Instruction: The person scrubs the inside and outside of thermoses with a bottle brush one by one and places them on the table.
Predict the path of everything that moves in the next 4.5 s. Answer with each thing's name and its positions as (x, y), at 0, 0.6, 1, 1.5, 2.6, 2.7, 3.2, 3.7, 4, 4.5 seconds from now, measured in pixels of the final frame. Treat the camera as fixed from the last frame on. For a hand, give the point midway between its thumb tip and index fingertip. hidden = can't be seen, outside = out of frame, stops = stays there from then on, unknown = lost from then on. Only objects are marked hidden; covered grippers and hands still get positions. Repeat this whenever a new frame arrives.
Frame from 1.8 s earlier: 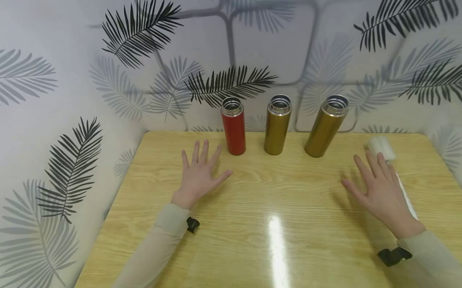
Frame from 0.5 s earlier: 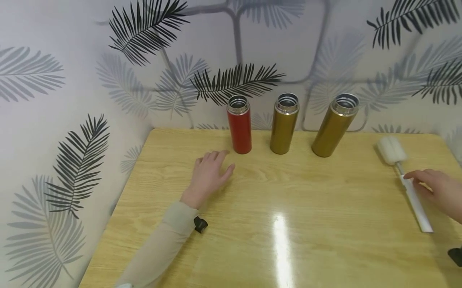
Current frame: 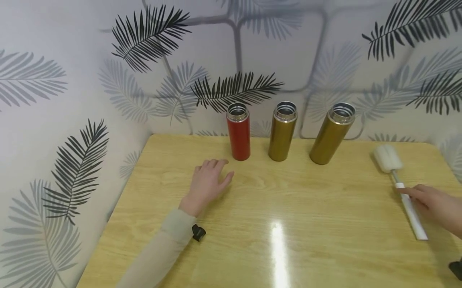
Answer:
red thermos: (239, 134) (239, 134) (239, 134) (239, 134) (239, 134) (239, 134) (239, 134) (240, 133) (239, 136) (247, 148)
white sponge bottle brush: (402, 190) (400, 190) (404, 189) (407, 184) (384, 167) (379, 167) (358, 165) (353, 167) stops
left hand: (232, 165) (230, 167) (230, 167) (232, 164) (231, 143) (232, 141) (237, 130) (241, 128) (241, 130) (249, 141)
right hand: (390, 191) (387, 198) (391, 193) (389, 179) (369, 164) (364, 164) (350, 162) stops

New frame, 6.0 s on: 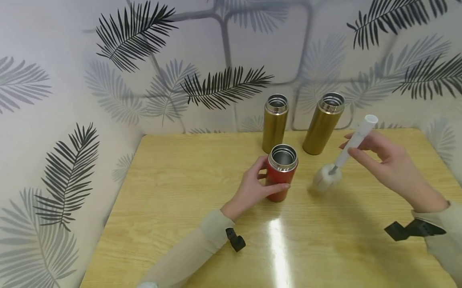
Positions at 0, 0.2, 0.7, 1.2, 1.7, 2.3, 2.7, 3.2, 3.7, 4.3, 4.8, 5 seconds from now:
red thermos: (279, 175) (279, 175) (280, 174) (279, 175) (279, 175) (278, 175) (281, 166) (282, 165) (280, 171) stops
white sponge bottle brush: (345, 155) (348, 151) (375, 126) (382, 108) (371, 100) (352, 100) (339, 92) (330, 92) (327, 103) (321, 106) (309, 108) (307, 110)
left hand: (280, 169) (280, 168) (279, 168) (279, 168) (279, 168) (279, 167) (280, 160) (281, 158) (280, 163) stops
right hand: (339, 148) (344, 144) (370, 117) (385, 96) (379, 86) (356, 89) (341, 83) (331, 85) (328, 92) (325, 90) (312, 95) (307, 97)

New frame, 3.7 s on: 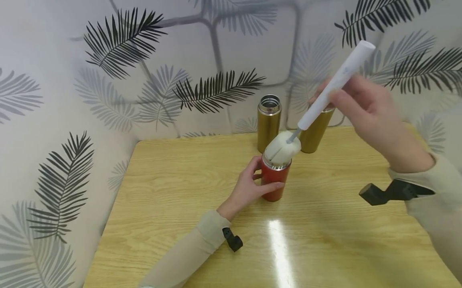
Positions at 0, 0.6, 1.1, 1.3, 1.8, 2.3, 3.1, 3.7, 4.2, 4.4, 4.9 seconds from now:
white sponge bottle brush: (317, 108) (312, 111) (300, 113) (298, 115) (291, 126) (281, 150) (289, 138) (279, 156) (291, 138) (288, 141) (277, 155)
right hand: (318, 97) (315, 95) (302, 100) (297, 102) (291, 113) (280, 134) (292, 116) (279, 141) (298, 117) (295, 120) (280, 139)

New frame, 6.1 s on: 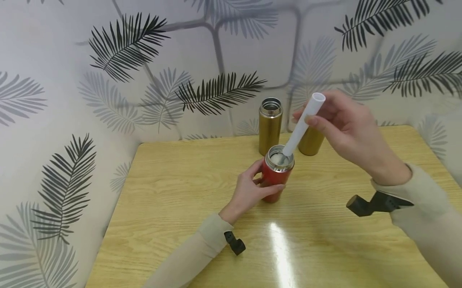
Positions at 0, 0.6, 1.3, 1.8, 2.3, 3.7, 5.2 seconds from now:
red thermos: (276, 176) (276, 176) (278, 177) (277, 177) (277, 178) (277, 177) (267, 166)
white sponge bottle brush: (293, 142) (294, 134) (296, 129) (297, 122) (297, 117) (352, 84) (346, 106)
left hand: (276, 169) (276, 169) (277, 171) (276, 171) (276, 171) (276, 171) (267, 161)
right hand: (301, 118) (300, 110) (303, 104) (303, 99) (303, 94) (374, 51) (362, 81)

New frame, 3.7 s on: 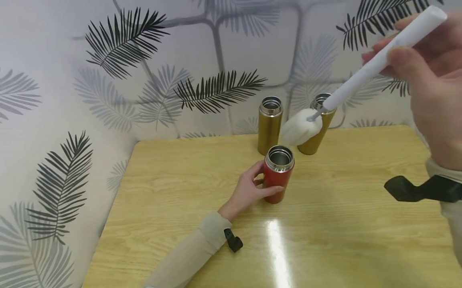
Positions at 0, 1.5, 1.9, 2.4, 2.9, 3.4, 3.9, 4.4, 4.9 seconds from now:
red thermos: (276, 176) (267, 165) (265, 165) (278, 168) (274, 168) (265, 165) (263, 168) stops
white sponge bottle brush: (355, 83) (349, 106) (344, 111) (327, 98) (340, 96) (352, 101) (369, 106) (346, 119) (329, 133)
left hand: (276, 170) (267, 161) (267, 161) (275, 168) (273, 166) (265, 160) (260, 157) (260, 157) (256, 155)
right hand: (379, 50) (365, 80) (366, 79) (349, 72) (362, 71) (374, 75) (397, 86) (383, 110) (363, 134)

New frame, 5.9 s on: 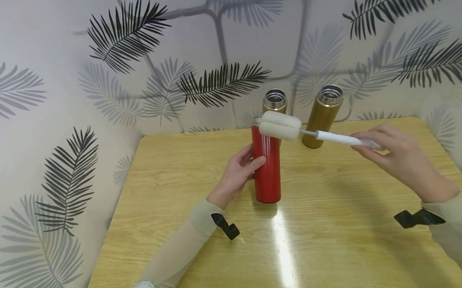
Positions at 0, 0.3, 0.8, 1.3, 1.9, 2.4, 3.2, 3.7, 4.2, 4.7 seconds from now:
red thermos: (266, 162) (268, 162) (270, 161) (263, 152) (254, 147) (265, 161) (267, 163) (259, 153) (254, 147) (261, 155)
white sponge bottle brush: (325, 136) (323, 137) (321, 141) (316, 162) (313, 180) (320, 150) (321, 145) (313, 164) (312, 178) (316, 158)
left hand: (260, 148) (261, 148) (261, 147) (255, 141) (247, 139) (258, 147) (261, 150) (254, 144) (248, 141) (253, 146)
right hand: (347, 146) (343, 146) (335, 149) (331, 164) (329, 173) (336, 155) (335, 152) (329, 165) (327, 172) (331, 158)

